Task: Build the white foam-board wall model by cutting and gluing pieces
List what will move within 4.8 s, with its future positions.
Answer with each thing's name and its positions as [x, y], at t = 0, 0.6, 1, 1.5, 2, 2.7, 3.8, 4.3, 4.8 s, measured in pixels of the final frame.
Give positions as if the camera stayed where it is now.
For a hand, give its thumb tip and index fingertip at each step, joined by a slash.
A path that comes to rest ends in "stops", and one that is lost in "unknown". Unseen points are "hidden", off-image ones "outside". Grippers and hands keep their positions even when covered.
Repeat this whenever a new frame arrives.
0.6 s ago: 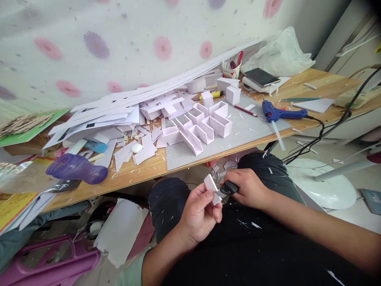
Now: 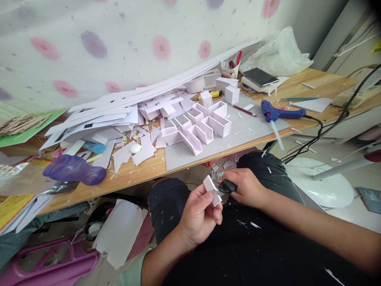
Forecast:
small white foam-board piece: [213, 190] [213, 191] [216, 195] [218, 196] [213, 190] [215, 194] [209, 189] stops
black utility knife: [227, 187] [226, 185] [227, 182] [228, 176] [229, 186] [227, 182] [227, 179] [227, 188] [227, 188]
left hand: [214, 191]/[214, 195] [214, 192]/[215, 198] [217, 196]/[218, 202] [219, 197]/[220, 204] [215, 191]/[214, 196] [217, 193]/[217, 201] [210, 188]/[211, 198] stops

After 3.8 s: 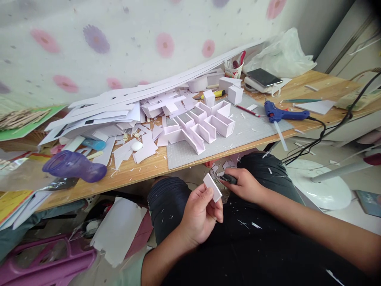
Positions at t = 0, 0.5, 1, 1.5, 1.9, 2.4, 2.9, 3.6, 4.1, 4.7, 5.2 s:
small white foam-board piece: [213, 188] [211, 187] [212, 188] [212, 188] [213, 190] [212, 190] [213, 192] [211, 187] [211, 172] [195, 133] [194, 135]
black utility knife: [230, 179] [230, 188] [230, 187] [230, 187] [229, 184] [229, 185] [226, 180] [227, 172] [231, 168] [244, 162] [243, 164]
left hand: [214, 187]/[215, 197] [212, 186]/[212, 196] [214, 189]/[213, 198] [214, 188]/[213, 196] [215, 189]/[215, 198] [213, 190]/[214, 198] [214, 191]/[215, 199] [213, 189]/[214, 191] [209, 167]/[207, 171] [195, 134]/[194, 133] [194, 136]/[193, 137]
right hand: [222, 180]/[227, 185] [228, 189]/[228, 191] [225, 186]/[228, 190] [225, 185]/[230, 190] [225, 183]/[226, 186] [223, 183]/[227, 188] [226, 183]/[225, 184] [217, 176]/[225, 181] [217, 177]/[221, 180] [233, 167]/[229, 171] [231, 169]/[229, 173]

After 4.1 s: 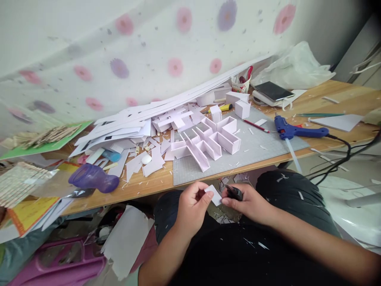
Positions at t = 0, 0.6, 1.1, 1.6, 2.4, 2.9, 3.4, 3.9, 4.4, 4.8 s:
small white foam-board piece: [214, 195] [199, 153] [198, 154] [200, 155] [199, 158] [199, 160] [201, 159] [203, 161] [184, 151] [199, 171]
black utility knife: [235, 192] [248, 187] [246, 188] [246, 188] [245, 189] [242, 191] [261, 141] [238, 134] stops
blue hot glue gun: [295, 130] [295, 130] [295, 130] [295, 130] [295, 130] [295, 130] [295, 130] [295, 130] [288, 129] [315, 133]
left hand: [212, 190]/[210, 193] [199, 154]/[198, 153] [198, 155]/[197, 155] [199, 156]/[199, 158] [200, 158]/[202, 162] [200, 159]/[203, 164] [200, 159]/[200, 159] [199, 158]/[201, 161] [184, 152]/[186, 153] [188, 168]/[189, 169]
right hand: [220, 200]/[225, 203] [238, 190]/[235, 193] [236, 192]/[235, 195] [236, 192]/[234, 195] [236, 192]/[234, 197] [234, 194]/[232, 197] [251, 147]/[246, 132] [244, 130]/[241, 125] [298, 135]/[290, 122] [288, 147]/[286, 142]

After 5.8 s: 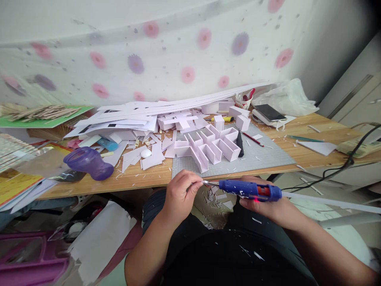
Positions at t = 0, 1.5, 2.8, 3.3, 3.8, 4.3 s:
small white foam-board piece: [207, 183] [199, 181] [201, 176] [202, 175] [202, 175] [204, 178]
blue hot glue gun: [249, 190] [253, 192] [249, 198] [247, 199] [247, 198] [258, 195]
left hand: [200, 182]/[204, 184] [192, 180]/[190, 182] [199, 184]/[196, 185] stops
right hand: [239, 200]/[244, 198] [241, 202]/[248, 203] [237, 200]/[245, 206] [237, 201]/[244, 207] [237, 200]/[244, 206] [244, 198]/[253, 205]

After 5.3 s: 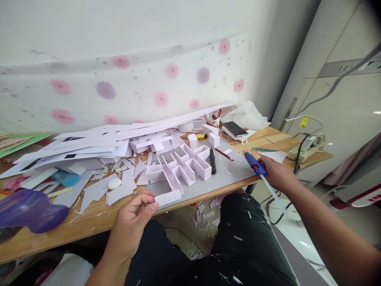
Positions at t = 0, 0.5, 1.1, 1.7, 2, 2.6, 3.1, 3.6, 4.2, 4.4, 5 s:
small white foam-board piece: [167, 199] [176, 201] [170, 184] [175, 185] [175, 186] [175, 189] stops
left hand: [154, 202]/[151, 207] [164, 201]/[164, 204] [166, 184]/[172, 185] [168, 185]/[173, 186] [169, 185]/[173, 186] [169, 186]/[173, 186] [169, 186]/[173, 186] [169, 186]/[173, 186] [170, 186]/[174, 186] [170, 186]/[174, 186] [170, 191]/[174, 186]
right hand: [256, 171]/[257, 164] [227, 164]/[223, 157] [176, 183]/[177, 181] [176, 178]/[177, 177] [176, 181]/[174, 181] [174, 186]/[172, 186] [175, 187]/[173, 188] stops

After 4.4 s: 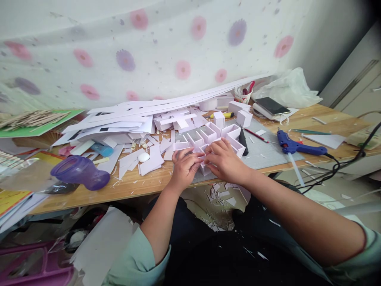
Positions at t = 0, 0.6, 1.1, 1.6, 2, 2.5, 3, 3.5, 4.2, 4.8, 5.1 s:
left hand: [200, 162]/[203, 162] [200, 167]/[203, 162] [200, 168]/[203, 163] [199, 167]/[203, 163] [199, 166]/[203, 160] [199, 177]/[201, 166] [201, 183]/[206, 166] [204, 183]/[207, 165] stops
right hand: [210, 163]/[206, 164] [209, 164]/[206, 164] [218, 164]/[214, 163] [210, 167]/[211, 166] [212, 169]/[210, 164] [218, 176]/[211, 163] [218, 181]/[208, 163] stops

